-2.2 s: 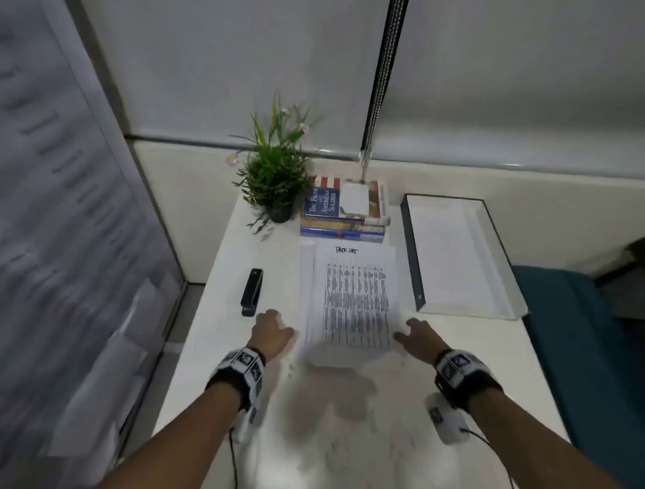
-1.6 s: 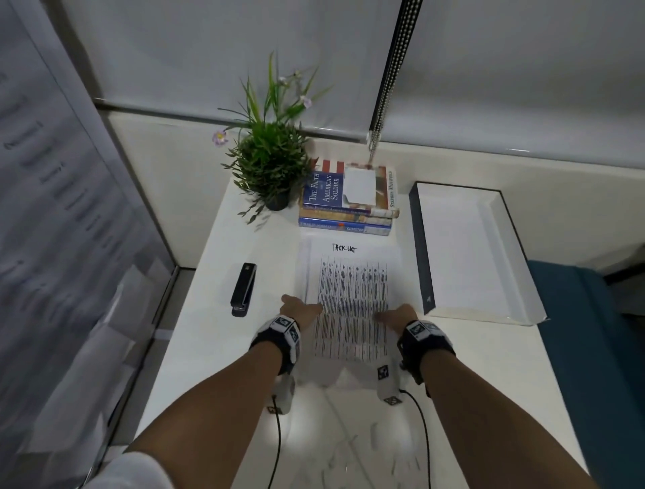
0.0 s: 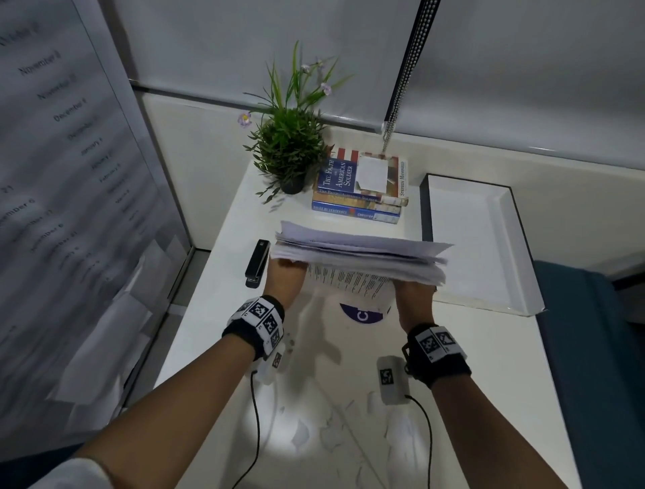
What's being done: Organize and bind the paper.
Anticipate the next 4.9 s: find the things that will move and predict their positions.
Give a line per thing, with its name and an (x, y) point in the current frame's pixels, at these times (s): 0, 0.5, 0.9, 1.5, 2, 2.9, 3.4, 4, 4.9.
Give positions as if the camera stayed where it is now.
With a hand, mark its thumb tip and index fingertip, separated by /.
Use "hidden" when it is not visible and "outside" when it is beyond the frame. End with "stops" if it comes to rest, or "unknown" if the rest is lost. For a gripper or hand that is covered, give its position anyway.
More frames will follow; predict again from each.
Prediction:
stack of printed paper sheets: (358, 264) (356, 240) (354, 250) (349, 241) (269, 263) (201, 326) (228, 304) (247, 291) (249, 298)
black stapler: (257, 262) (257, 262) (257, 262) (257, 262) (257, 260) (258, 256) (306, 210) (295, 209) (310, 212)
left hand: (308, 257)/(313, 253) (311, 239)/(307, 223) (305, 247)/(299, 225) (304, 238)/(296, 219) (231, 242)/(230, 217) (163, 317)/(164, 289) (205, 284)/(203, 244) (241, 276)/(252, 225) (244, 277)/(263, 227)
right hand: (396, 267)/(393, 261) (381, 268)/(383, 246) (385, 267)/(398, 242) (377, 267)/(385, 244) (321, 251)/(314, 234) (242, 245)/(267, 256) (304, 206)/(314, 195) (294, 187)/(300, 190) (315, 184)/(318, 192)

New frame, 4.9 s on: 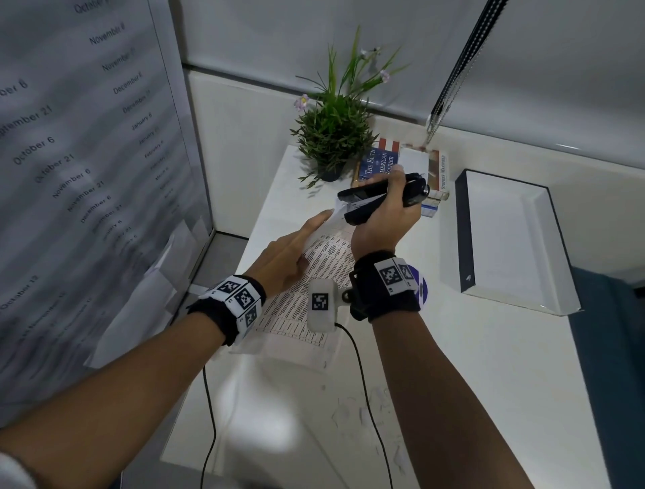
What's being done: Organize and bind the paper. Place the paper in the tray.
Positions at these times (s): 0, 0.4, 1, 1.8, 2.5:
stack of printed paper sheets: (310, 277) (310, 280) (304, 285) (295, 285) (293, 250)
black stapler: (383, 197) (381, 203) (375, 195) (361, 225) (361, 247)
white plastic bin: hidden hidden hidden (343, 271) (355, 266)
left hand: (304, 257)/(326, 209) (300, 257)/(330, 210) (303, 260)/(324, 221) (275, 250)/(277, 236) (266, 223)/(274, 198)
right hand: (392, 169)/(387, 178) (387, 174)/(379, 184) (388, 160)/(376, 175) (350, 218)/(364, 215) (349, 224)/(351, 208)

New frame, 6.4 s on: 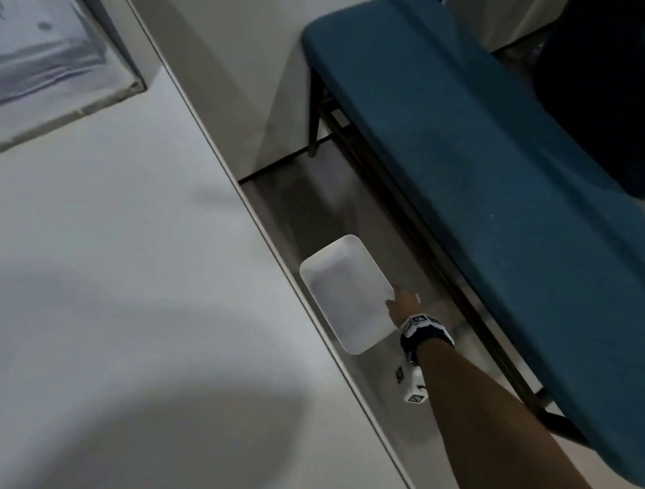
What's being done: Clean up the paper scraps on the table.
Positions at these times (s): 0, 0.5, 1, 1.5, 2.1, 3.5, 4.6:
white plastic bin: hidden hidden hidden (383, 254) (386, 235) (392, 244) (388, 259)
pile of paper scraps: outside outside outside outside outside (32, 472) outside

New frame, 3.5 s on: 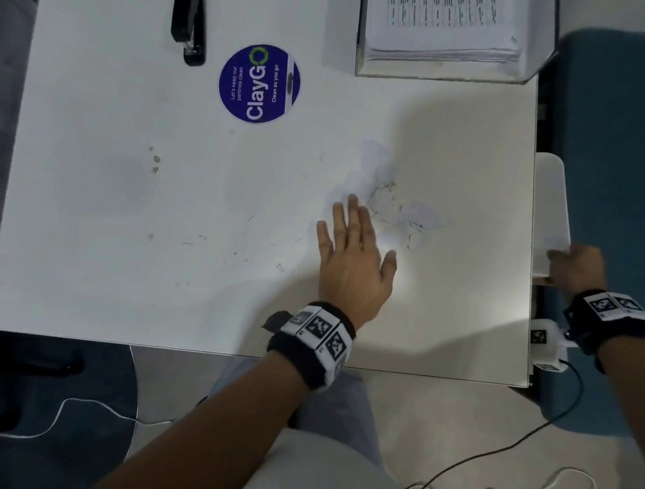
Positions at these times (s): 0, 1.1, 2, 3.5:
pile of paper scraps: (393, 200) (397, 199) (404, 198) (481, 192)
left hand: (390, 251)/(358, 210) (347, 236)/(308, 196) (386, 202)/(355, 165) (449, 221)/(408, 187)
right hand: (552, 255)/(551, 255) (559, 258)/(553, 255) (568, 247)/(562, 246) (581, 254)/(570, 250)

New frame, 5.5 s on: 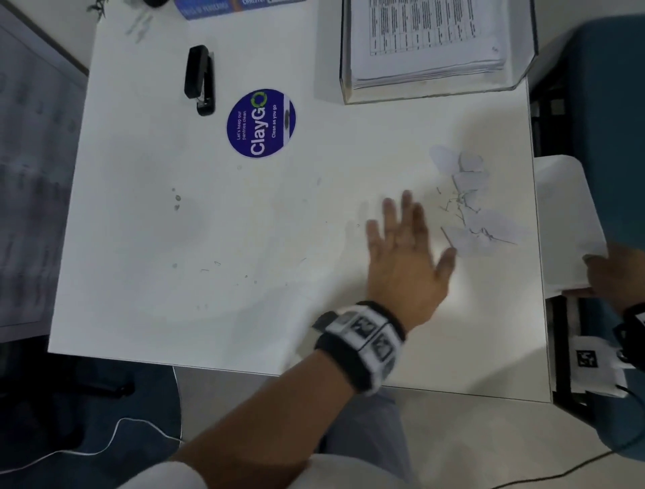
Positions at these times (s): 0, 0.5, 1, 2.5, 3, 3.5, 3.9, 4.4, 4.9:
white plastic bin: hidden hidden (565, 217) (568, 213) (564, 217) (567, 209) (568, 211) (562, 213) (570, 204)
pile of paper scraps: (471, 202) (471, 202) (469, 204) (488, 188) (488, 176) (525, 180) (522, 179) (518, 173) (518, 173)
left hand: (445, 247)/(410, 206) (278, 282)/(244, 261) (450, 237)/(410, 199) (573, 262)/(549, 212) (480, 217)/(498, 206) (558, 242)/(516, 195) (565, 243)/(559, 214) (532, 241)/(480, 198) (579, 247)/(578, 240)

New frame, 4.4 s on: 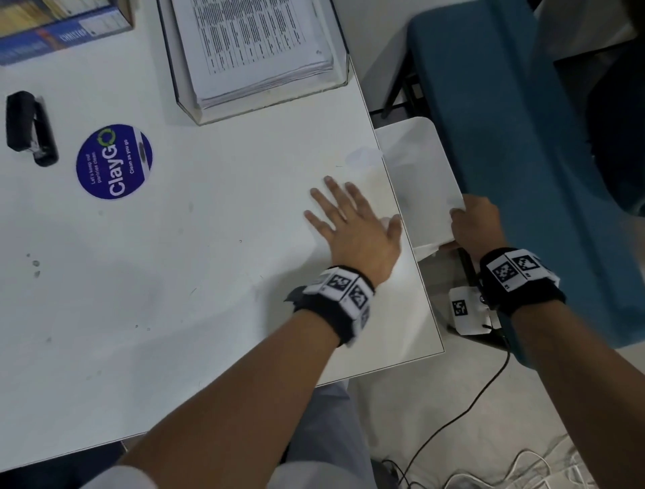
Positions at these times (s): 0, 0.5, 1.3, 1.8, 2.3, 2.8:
white plastic bin: (419, 184) (423, 174) (417, 156) (421, 178) (418, 172) (419, 178)
left hand: (393, 215)/(344, 187) (425, 211)/(427, 204) (457, 197)/(454, 175) (406, 198)/(361, 167) (414, 224)/(422, 222) (300, 194)/(260, 160)
right hand: (462, 215)/(446, 215) (467, 210)/(454, 212) (468, 210)/(460, 217) (468, 205)/(458, 206) (459, 206)/(454, 206) (455, 210)/(452, 209)

